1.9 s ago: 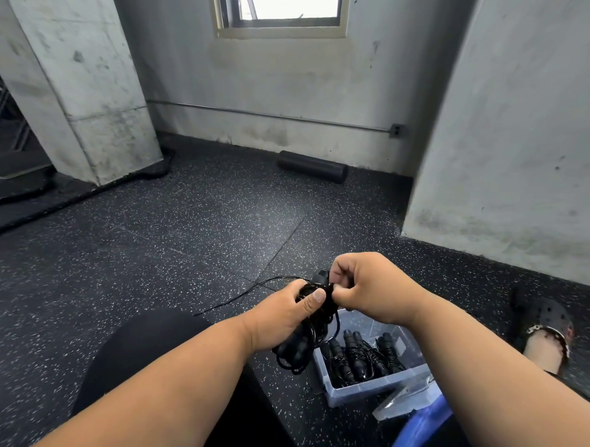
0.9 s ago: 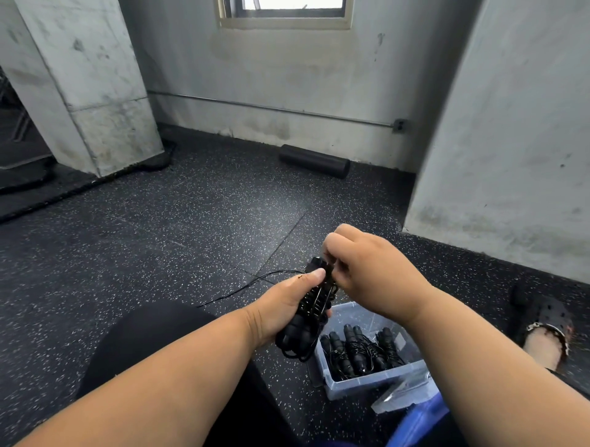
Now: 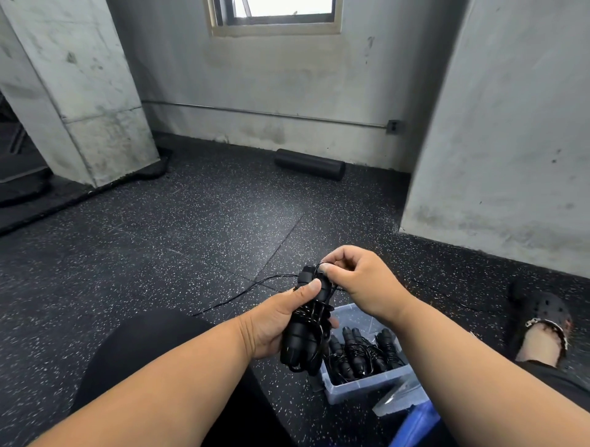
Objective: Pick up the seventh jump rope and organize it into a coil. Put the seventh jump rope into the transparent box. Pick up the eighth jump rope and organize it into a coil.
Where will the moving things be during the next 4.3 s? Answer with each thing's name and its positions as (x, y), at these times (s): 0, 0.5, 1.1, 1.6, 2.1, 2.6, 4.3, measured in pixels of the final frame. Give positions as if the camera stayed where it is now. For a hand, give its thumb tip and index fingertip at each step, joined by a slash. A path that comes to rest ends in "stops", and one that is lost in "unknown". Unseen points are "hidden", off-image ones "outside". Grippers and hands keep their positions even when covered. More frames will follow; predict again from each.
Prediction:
black jump rope with foam handles: (308, 320) (316, 305) (354, 300) (383, 330) (380, 332) (376, 329) (371, 332)
left hand: (328, 286)/(333, 303) (329, 272)/(342, 287) (312, 251)/(310, 262) (326, 256)/(325, 276) (353, 261)/(349, 280) (367, 261)/(362, 280) (354, 267)/(351, 271)
right hand: (319, 266)/(322, 268) (328, 269)/(330, 284) (363, 282)/(373, 294) (384, 309)/(393, 337) (399, 312)/(395, 327) (391, 315)/(399, 319) (379, 336)/(382, 322)

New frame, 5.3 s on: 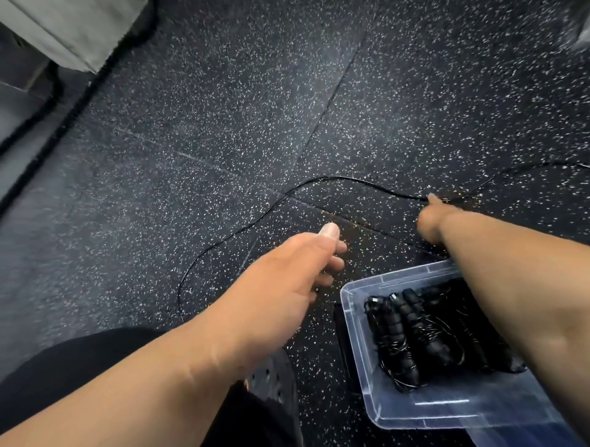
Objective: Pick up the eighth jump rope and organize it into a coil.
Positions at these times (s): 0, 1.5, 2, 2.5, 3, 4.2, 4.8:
black jump rope with foam handles: (387, 191) (342, 208) outside outside hidden hidden outside
left hand: (329, 223)/(353, 252) (337, 264)/(334, 261) outside unknown
right hand: (431, 230)/(424, 218) (364, 204)/(393, 274) unknown

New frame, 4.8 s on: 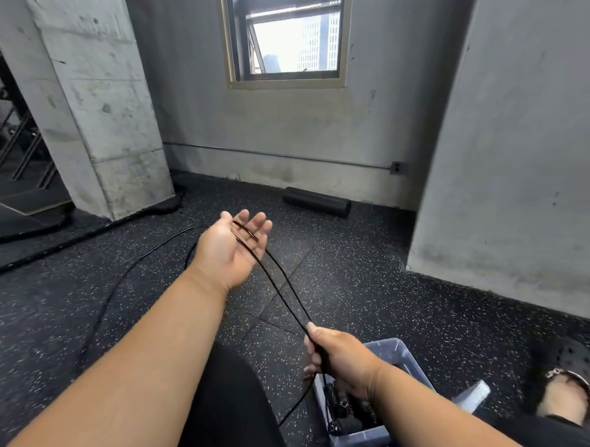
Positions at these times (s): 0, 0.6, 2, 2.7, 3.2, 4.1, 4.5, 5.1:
black jump rope with foam handles: (286, 290) (332, 321) (298, 347) (301, 338) (311, 350) (308, 344) (309, 362) (300, 363)
left hand: (223, 213)/(249, 215) (322, 333)/(323, 353) (313, 282)/(316, 304) (303, 269)/(315, 281) (313, 305)/(323, 290) (315, 321)/(317, 349) (300, 294)/(312, 311) (275, 279)/(302, 287)
right hand: (304, 322)/(308, 349) (341, 244)/(323, 259) (345, 273)/(320, 277) (318, 304)/(297, 322) (325, 276)/(315, 303) (354, 226)/(333, 236) (303, 350)/(294, 347) (307, 381)/(296, 356)

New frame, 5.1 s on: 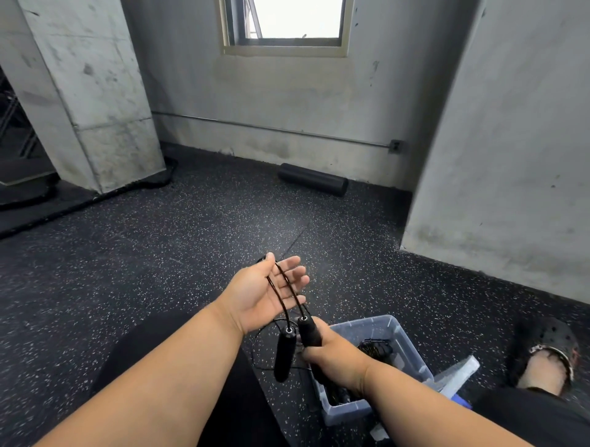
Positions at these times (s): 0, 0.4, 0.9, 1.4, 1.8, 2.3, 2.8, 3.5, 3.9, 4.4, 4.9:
black jump rope with foam handles: (297, 339) (286, 346) (287, 353) (302, 365) (310, 365) (321, 353) (323, 347) (315, 348) (290, 345) (283, 346) (301, 351)
left hand: (272, 255)/(300, 264) (281, 258)/(303, 266) (277, 259)/(302, 266) (261, 257)/(283, 260) (272, 274)/(280, 277) (305, 294)/(287, 320) (293, 272)/(284, 297) (295, 272)/(285, 293) (284, 263)/(280, 284) (271, 262)/(273, 279) (262, 273)/(271, 287)
right hand: (303, 356)/(292, 332) (279, 352)/(276, 331) (274, 357)/(268, 342) (291, 367)/(282, 355) (297, 370)/(289, 355) (301, 354)/(304, 341) (306, 349)/(306, 335) (303, 341)/(293, 323) (282, 347)/(272, 330) (270, 355)/(269, 340) (284, 355)/(286, 347)

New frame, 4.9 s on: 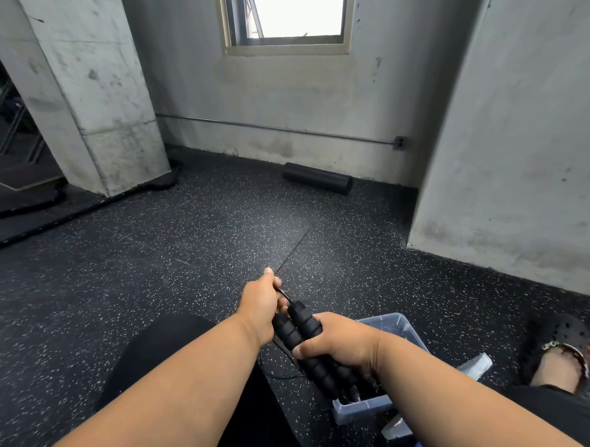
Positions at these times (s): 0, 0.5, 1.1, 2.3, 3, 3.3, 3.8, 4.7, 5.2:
black jump rope with foam handles: (312, 348) (318, 348) (318, 331) (279, 265) (312, 306) (321, 343) (343, 312) (309, 297) (335, 321)
left hand: (270, 271)/(280, 285) (272, 273)/(280, 289) (324, 285)/(314, 296) (292, 253)/(296, 271) (314, 344)/(300, 322) (306, 363)/(303, 326) (349, 344)/(336, 301) (319, 331)/(301, 290) (327, 344)/(328, 304)
right hand: (295, 353)/(296, 344) (296, 348)/(301, 342) (331, 350)/(339, 330) (299, 336)/(292, 339) (332, 313)/(350, 313) (325, 319)/(321, 314) (355, 294)/(355, 297) (314, 326)/(322, 330) (319, 288)/(345, 288)

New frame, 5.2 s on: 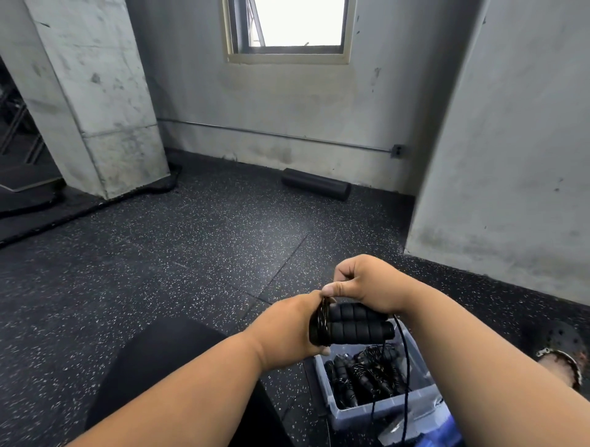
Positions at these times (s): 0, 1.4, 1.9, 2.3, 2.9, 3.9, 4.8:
black jump rope with foam handles: (336, 323) (343, 331) (325, 289) (307, 306) (343, 310) (324, 323) (333, 340)
left hand: (329, 347)/(330, 307) (334, 360)/(336, 317) (332, 315)/(321, 260) (306, 333)/(305, 296) (349, 347)/(337, 301) (316, 349)/(332, 305) (331, 367)/(332, 336)
right hand: (321, 291)/(347, 292) (327, 308)/(344, 305) (341, 297)/(328, 300) (319, 308)/(332, 310) (336, 289)/(348, 292) (328, 313)/(341, 308) (324, 336)/(330, 325)

